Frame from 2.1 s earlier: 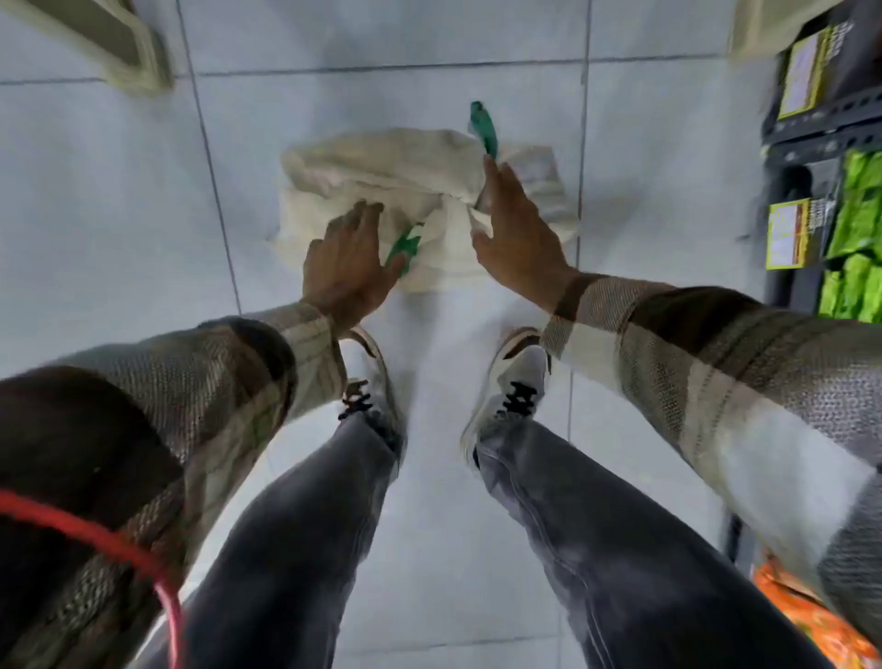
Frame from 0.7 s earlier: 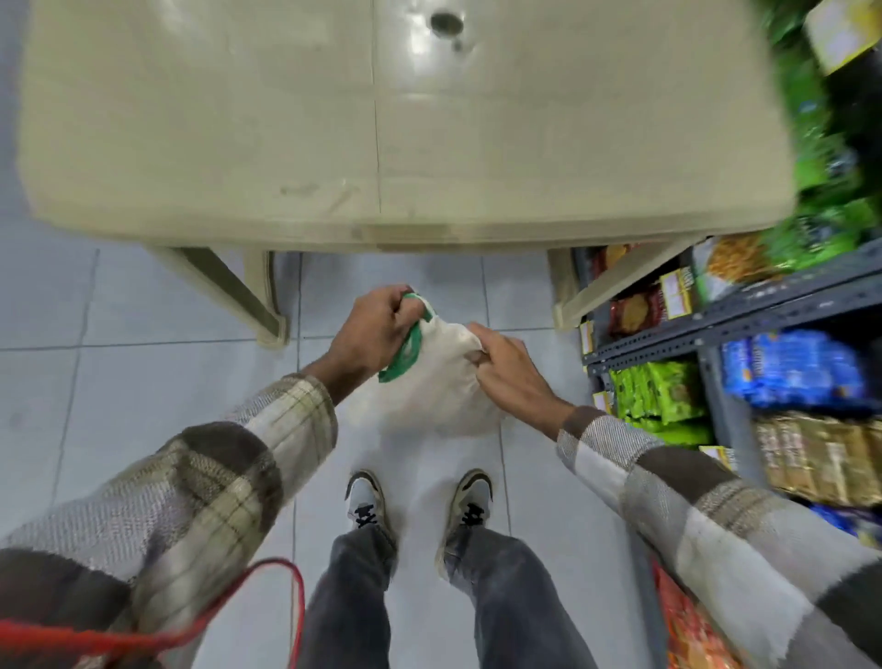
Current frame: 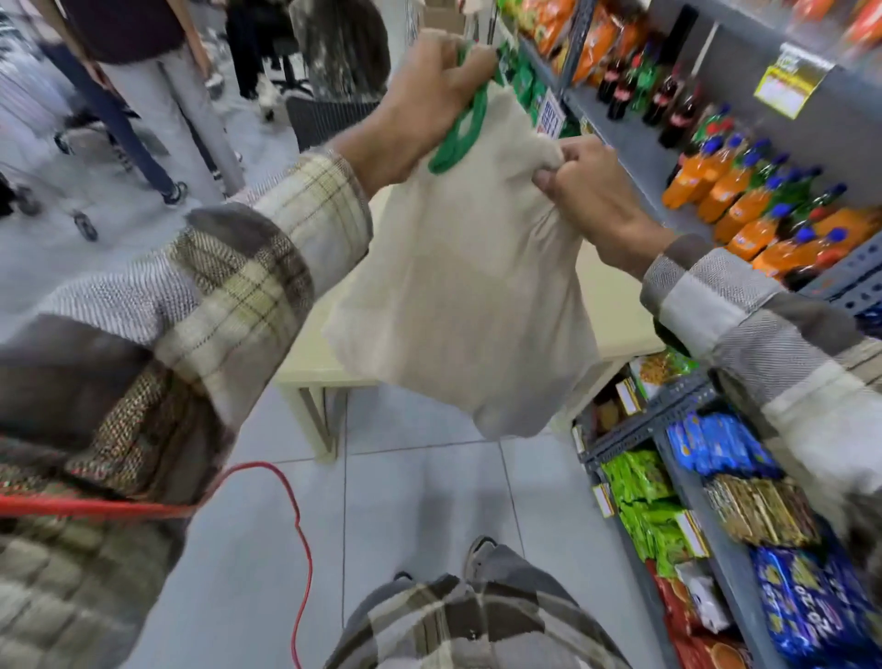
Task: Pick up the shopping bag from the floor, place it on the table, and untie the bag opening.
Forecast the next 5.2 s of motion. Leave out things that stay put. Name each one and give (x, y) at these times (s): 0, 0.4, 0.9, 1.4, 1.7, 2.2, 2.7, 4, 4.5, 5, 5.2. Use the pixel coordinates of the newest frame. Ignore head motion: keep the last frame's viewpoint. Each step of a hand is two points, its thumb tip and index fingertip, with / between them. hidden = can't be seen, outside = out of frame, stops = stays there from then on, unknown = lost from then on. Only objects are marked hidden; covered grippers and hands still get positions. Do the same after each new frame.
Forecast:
cream cloth bag with green handles: (466, 276) (445, 220) (436, 204) (431, 228) (442, 239) (447, 239) (444, 240) (444, 237) (447, 238) (444, 228) (444, 235)
left hand: (488, 66)/(471, 95) (446, 50)/(440, 70) (413, 126)/(415, 143) (402, 223)/(404, 222) (425, 253)/(423, 251) (451, 253)/(436, 253) (429, 252)/(429, 256) (437, 221)/(440, 224) (410, 222)/(413, 221) (439, 220)/(427, 222) (444, 243)/(429, 234)
right hand: (537, 182)/(542, 195) (488, 135)/(491, 147) (457, 169)/(465, 169) (449, 242)/(442, 233) (471, 257)/(465, 243) (467, 255)/(470, 256) (474, 247)/(478, 245) (450, 236)/(454, 247) (475, 231)/(472, 229) (446, 229)/(452, 233) (440, 247)/(445, 241)

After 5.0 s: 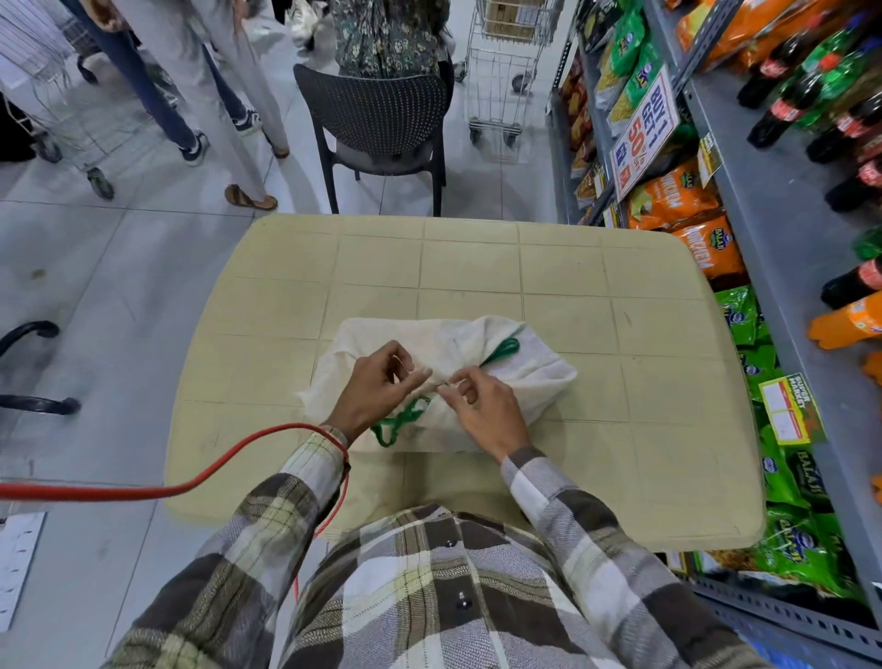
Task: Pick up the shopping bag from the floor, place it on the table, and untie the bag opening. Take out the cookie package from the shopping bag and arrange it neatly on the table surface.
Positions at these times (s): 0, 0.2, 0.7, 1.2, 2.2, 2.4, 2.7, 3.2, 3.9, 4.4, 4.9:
left hand: (429, 374)/(410, 373) (433, 405)/(415, 382) (366, 348)/(354, 353) (410, 391)/(407, 381) (306, 297)/(310, 294) (386, 331)/(395, 316) (414, 371)/(420, 362) (328, 429)/(324, 409) (399, 350)/(383, 335) (381, 355)/(363, 332) (386, 401)/(366, 337)
right hand: (438, 387)/(450, 385) (430, 399)/(440, 387) (476, 429)/(461, 403) (432, 445)/(445, 413) (504, 540)/(503, 529) (504, 444)/(492, 434) (452, 383)/(440, 369) (551, 405)/(559, 391) (513, 389)/(493, 315) (532, 367)/(526, 315) (525, 409)/(531, 350)

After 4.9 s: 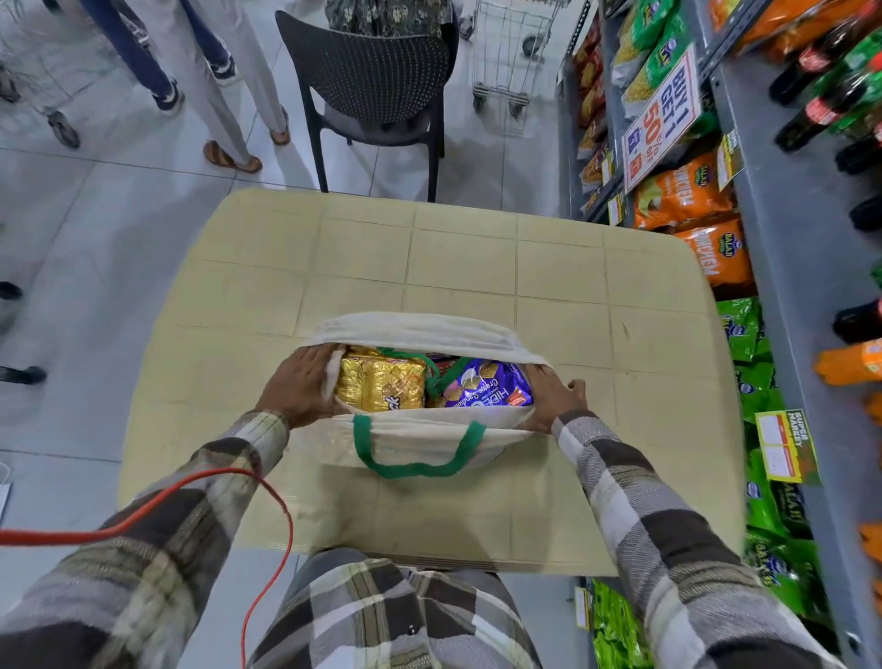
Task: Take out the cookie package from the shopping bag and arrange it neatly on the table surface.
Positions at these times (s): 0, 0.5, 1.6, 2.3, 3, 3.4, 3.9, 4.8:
purple Hide & Seek cookie pack: (487, 386) (487, 386) (478, 391) (531, 380) (640, 407) (625, 427) (623, 426) (616, 426)
left hand: (360, 417)/(341, 344) (353, 376)/(354, 344) (464, 425)/(463, 418) (473, 376)/(453, 349) (581, 400)/(567, 376) (572, 424)/(572, 402) (591, 421)/(587, 409) (366, 369)/(364, 356)
right hand: (509, 430)/(521, 364) (511, 397)/(512, 365) (461, 410)/(484, 391) (544, 383)/(561, 354) (668, 394)/(666, 393) (648, 418)/(651, 429) (642, 416)/(662, 405) (396, 390)/(416, 371)

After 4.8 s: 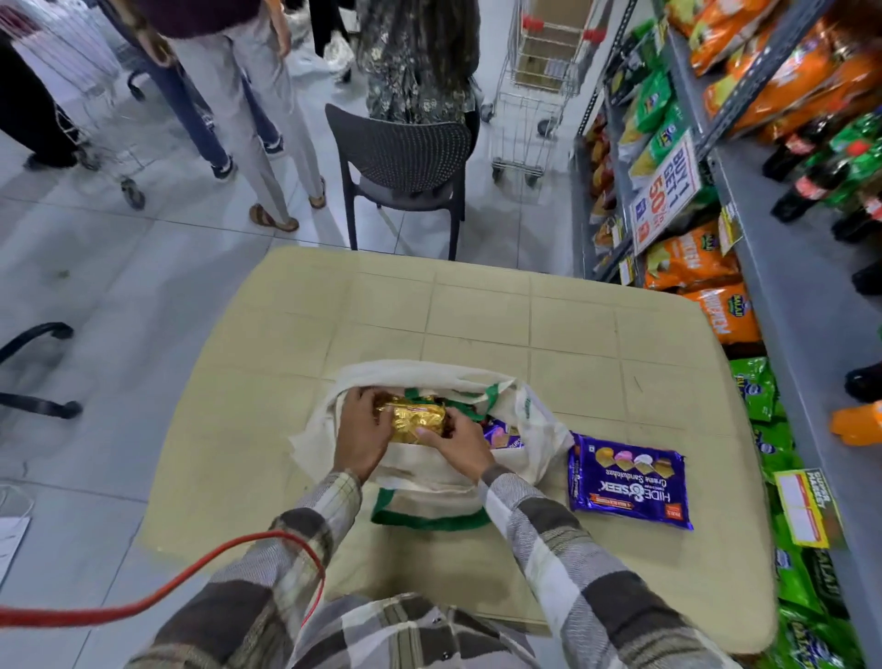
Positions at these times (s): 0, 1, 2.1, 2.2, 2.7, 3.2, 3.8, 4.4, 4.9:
cream cloth bag with green handles: (427, 448) (427, 448) (427, 448) (427, 448) (427, 448) (427, 448) (448, 438) (420, 435) (450, 446)
gold Krack Jack biscuit pack: (412, 419) (465, 389) (589, 381) (588, 380) (593, 368) (589, 375) (598, 374) stops
gold Krack Jack biscuit pack: hidden hidden (400, 395) (400, 395) (400, 395) (400, 395) (400, 395) (400, 403) (418, 422)
left hand: (389, 410)/(387, 398) (429, 358)/(426, 355) (550, 368)/(538, 355) (547, 357)/(547, 358) (560, 352)/(562, 357) (553, 354)/(548, 344) (401, 379)/(392, 377) (376, 435)/(383, 382) (399, 376)/(385, 350)
right hand: (416, 432)/(434, 415) (508, 379)/(511, 370) (639, 384)/(618, 372) (637, 385)/(622, 376) (634, 366)/(633, 366) (631, 375)/(653, 376) (427, 383)/(429, 390) (389, 425)/(413, 422) (410, 464)/(436, 427)

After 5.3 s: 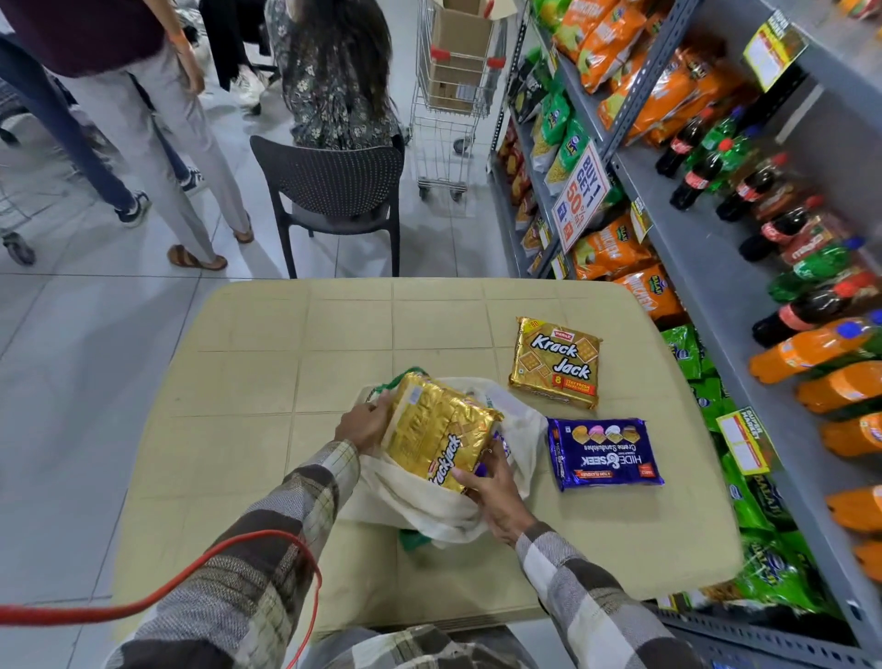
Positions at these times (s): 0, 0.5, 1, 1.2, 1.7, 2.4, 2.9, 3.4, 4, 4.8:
gold Krack Jack biscuit pack: (440, 433) (482, 397) (512, 393) (517, 391) (535, 377) (563, 353) (472, 329) (419, 343) stops
purple Hide & Seek cookie pack: (499, 452) (499, 452) (499, 452) (499, 452) (499, 452) (499, 452) (499, 452) (499, 452) (461, 458) (483, 450)
left hand: (392, 391)/(392, 415) (449, 381)/(441, 387) (449, 412)/(478, 389) (466, 377)/(475, 361) (502, 367)/(500, 353) (534, 333)/(543, 327) (435, 321)/(440, 310) (383, 345)/(384, 332) (452, 444)/(444, 448) (459, 456)/(454, 465)
right hand: (449, 474)/(474, 433) (473, 452)/(484, 428) (559, 375)/(532, 384) (552, 385)/(532, 388) (572, 370)/(569, 368) (598, 345)/(592, 347) (504, 324)/(504, 319) (451, 344)/(457, 330) (473, 441)/(459, 435) (475, 458)/(505, 423)

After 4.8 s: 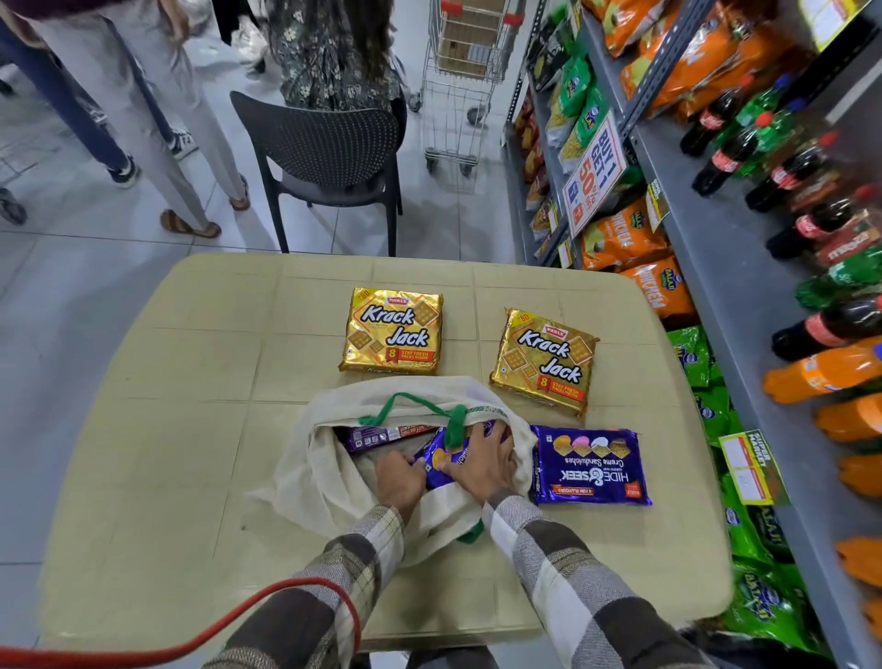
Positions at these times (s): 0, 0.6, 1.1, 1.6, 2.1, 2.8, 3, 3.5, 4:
cream cloth bag with green handles: (400, 466) (400, 466) (400, 466) (390, 470) (394, 473) (395, 490) stops
purple Hide & Seek cookie pack: (452, 455) (454, 450) (460, 453) (443, 469) (445, 467) (404, 476) (382, 484) (308, 497) (256, 484)
left hand: (423, 460)/(418, 469) (411, 470)/(411, 462) (435, 452)/(441, 438) (469, 513)/(455, 522) (416, 526)/(419, 547) (379, 482)/(353, 493) (345, 474)/(312, 472) (294, 448)/(292, 416) (239, 423)/(246, 414)
right hand: (440, 464)/(479, 427) (471, 445)/(502, 418) (473, 432)/(494, 426) (471, 443)/(478, 452) (486, 438)/(481, 442) (452, 498)/(449, 505) (438, 516)/(449, 534) (340, 433)/(355, 401) (258, 437)/(266, 427)

